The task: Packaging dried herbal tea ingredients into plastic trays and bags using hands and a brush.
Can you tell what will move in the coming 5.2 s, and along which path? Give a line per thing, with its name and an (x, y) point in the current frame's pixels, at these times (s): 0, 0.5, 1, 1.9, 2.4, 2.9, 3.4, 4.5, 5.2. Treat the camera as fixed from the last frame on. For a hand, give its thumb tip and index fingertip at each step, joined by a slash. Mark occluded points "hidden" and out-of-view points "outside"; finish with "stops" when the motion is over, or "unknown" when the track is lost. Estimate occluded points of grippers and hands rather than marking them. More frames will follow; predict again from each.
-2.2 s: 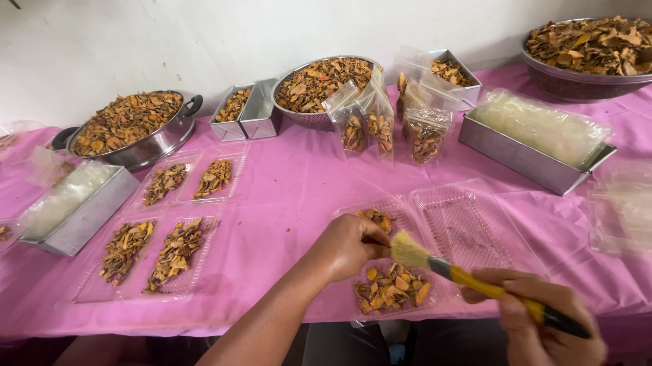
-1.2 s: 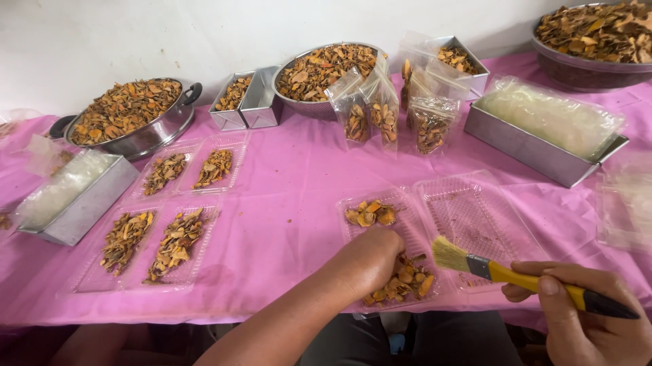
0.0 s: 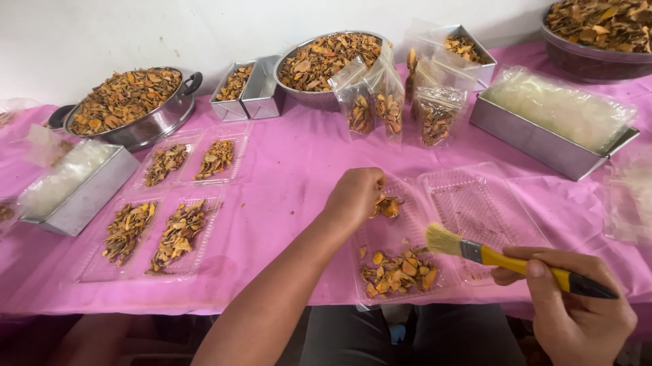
yellow-handled paintbrush: (512, 264) (530, 270) (527, 272) (479, 271) (509, 269) (510, 276) (519, 275) (530, 261) (459, 216)
open clear clamshell tray with two herb piles: (436, 235) (436, 235) (436, 235) (436, 235) (436, 235) (436, 235) (436, 235) (436, 235) (445, 211)
dried orange herb slice: hidden hidden hidden (388, 240) (395, 189) hidden hidden hidden hidden
left hand: (371, 195)/(384, 195) (391, 272)/(387, 278) (386, 263)/(403, 264) (391, 240)/(396, 235) (390, 189)/(392, 196) (375, 251)/(386, 261) (400, 261)/(401, 256) (372, 206)/(379, 204) (388, 246)/(396, 250)
right hand: (533, 258)/(522, 252) (554, 266)/(549, 260) (552, 269)/(533, 257) (503, 282)/(502, 269) (530, 267)/(518, 257) (531, 278)/(528, 272) (543, 276)/(526, 260) (552, 256)/(540, 251) (458, 226)/(465, 213)

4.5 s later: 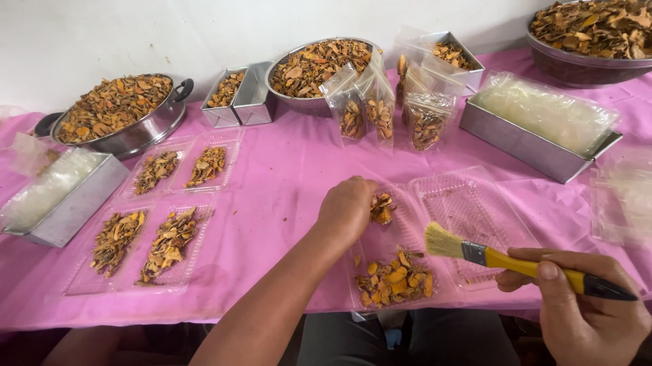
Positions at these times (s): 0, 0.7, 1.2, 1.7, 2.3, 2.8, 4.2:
yellow-handled paintbrush: (520, 265) (450, 220) (475, 235) (475, 241) (466, 244) (487, 241) (471, 255)
open clear clamshell tray with two herb piles: (427, 238) (437, 216) (432, 218) stops
dried orange herb slice: hidden hidden hidden (390, 228) (393, 206) (376, 179) hidden
left hand: (365, 211)/(372, 210) (381, 252)/(390, 256) (388, 250)/(380, 257) (383, 232)/(393, 236) (391, 215)/(393, 198) (375, 186)/(377, 174) (399, 237)/(404, 232)
right hand: (540, 261)/(529, 255) (449, 231)/(456, 218) (485, 237)/(484, 228) (489, 243)/(493, 233) (488, 238)/(480, 234) (505, 238)/(502, 237) (492, 257)/(487, 250)

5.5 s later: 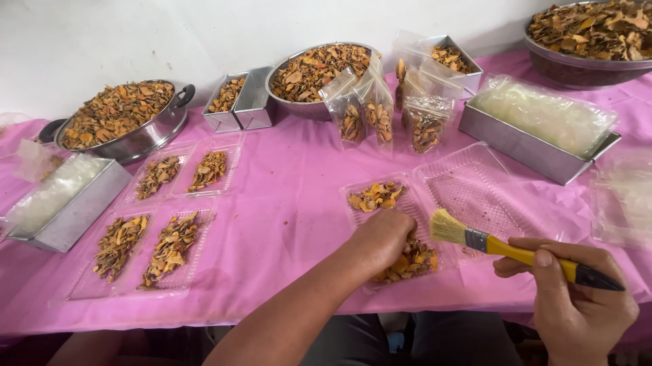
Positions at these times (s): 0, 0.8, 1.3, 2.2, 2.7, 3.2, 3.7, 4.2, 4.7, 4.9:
yellow-handled paintbrush: (517, 253) (518, 256) (494, 257) (493, 242) (476, 248) (502, 232) (523, 234) (520, 241) (511, 246) (513, 247)
dried orange herb slice: hidden hidden hidden (398, 233) (392, 226) (389, 214) (380, 165) hidden hidden hidden
left hand: (393, 242)/(401, 250) (404, 237)/(397, 235) (402, 248)/(398, 253) (400, 244)/(400, 243) (398, 236)/(399, 230) (396, 228)/(391, 229) (384, 177)/(382, 176) (354, 196)/(381, 181) (363, 258)/(399, 261) (375, 264)/(401, 262)
right hand: (538, 247)/(532, 247) (535, 249)/(531, 249) (513, 252)/(506, 249) (515, 235)/(509, 236) (506, 245)/(503, 238) (530, 224)/(526, 227) (551, 227)/(547, 231) (547, 233)/(542, 236) (536, 238)/(537, 239) (538, 241)/(540, 241)

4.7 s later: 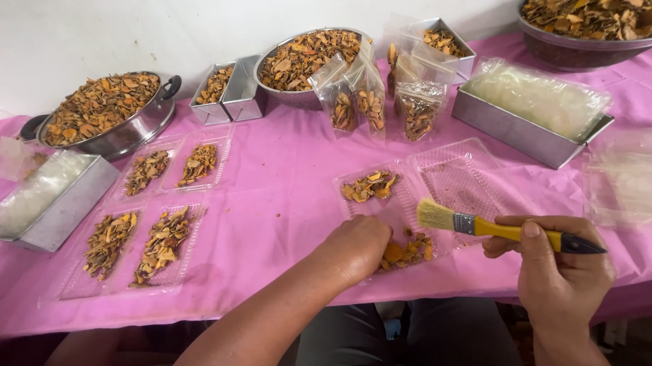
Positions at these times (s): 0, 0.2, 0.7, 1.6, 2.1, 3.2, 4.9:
yellow-handled paintbrush: (505, 232) (507, 232) (504, 235) (496, 241) (473, 235) (461, 241) hidden
left hand: (357, 248)/(393, 249) (369, 253)/(396, 250) (360, 247)/(373, 243) (376, 231)/(399, 222) (392, 230)/(401, 206) (387, 201)/(383, 181) (392, 214)/(396, 213)
right hand: (531, 223)/(532, 224) (532, 226)/(535, 226) (529, 230)/(527, 231) (517, 235)/(504, 231) (498, 231)/(498, 230) (487, 233)/(479, 236) unknown

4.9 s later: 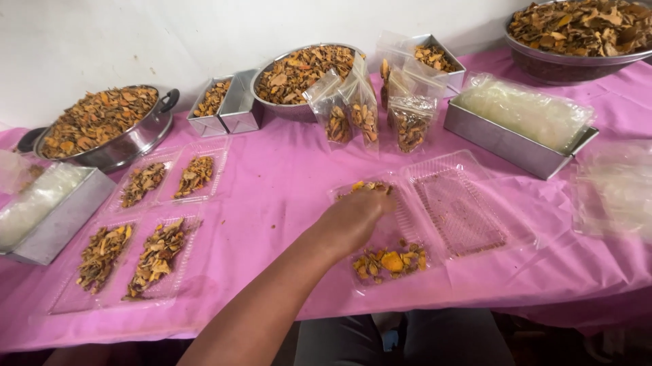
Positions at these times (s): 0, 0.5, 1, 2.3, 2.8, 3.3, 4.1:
yellow-handled paintbrush: hidden (542, 248) (492, 225) (503, 242) (477, 239) (475, 243) (487, 244)
left hand: (388, 223)/(392, 222) (385, 248)/(399, 257) (378, 243)/(388, 193) (384, 249)/(387, 258) (409, 265)/(416, 273) (394, 258)/(396, 268) (389, 228)/(390, 222)

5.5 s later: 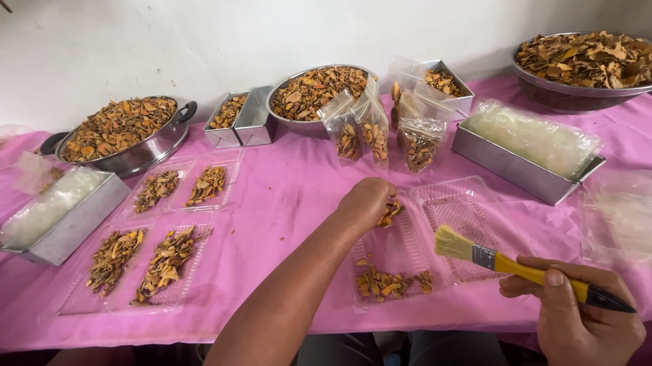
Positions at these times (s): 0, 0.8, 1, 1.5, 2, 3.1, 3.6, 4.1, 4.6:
yellow-handled paintbrush: (525, 270) (531, 275) (529, 277) (530, 275) (523, 278) (478, 289) (498, 280) (516, 283) (519, 284)
dried orange herb slice: hidden hidden hidden hidden hidden (391, 244) (371, 212) hidden hidden
left hand: (386, 206)/(398, 206) (416, 295)/(419, 297) (405, 294)/(411, 302) (404, 302)/(409, 308) (412, 298)/(402, 303) (388, 248)/(394, 249) (367, 215)/(367, 217) (365, 226)/(374, 219) (350, 226)/(363, 232)
right hand: (552, 267)/(544, 270) (557, 274)/(542, 267) (554, 274)/(544, 269) (556, 271)/(536, 264) (551, 268)/(524, 261) (499, 281)/(487, 276) (517, 274)/(507, 270) (536, 277)/(523, 272) (540, 277)/(527, 273)

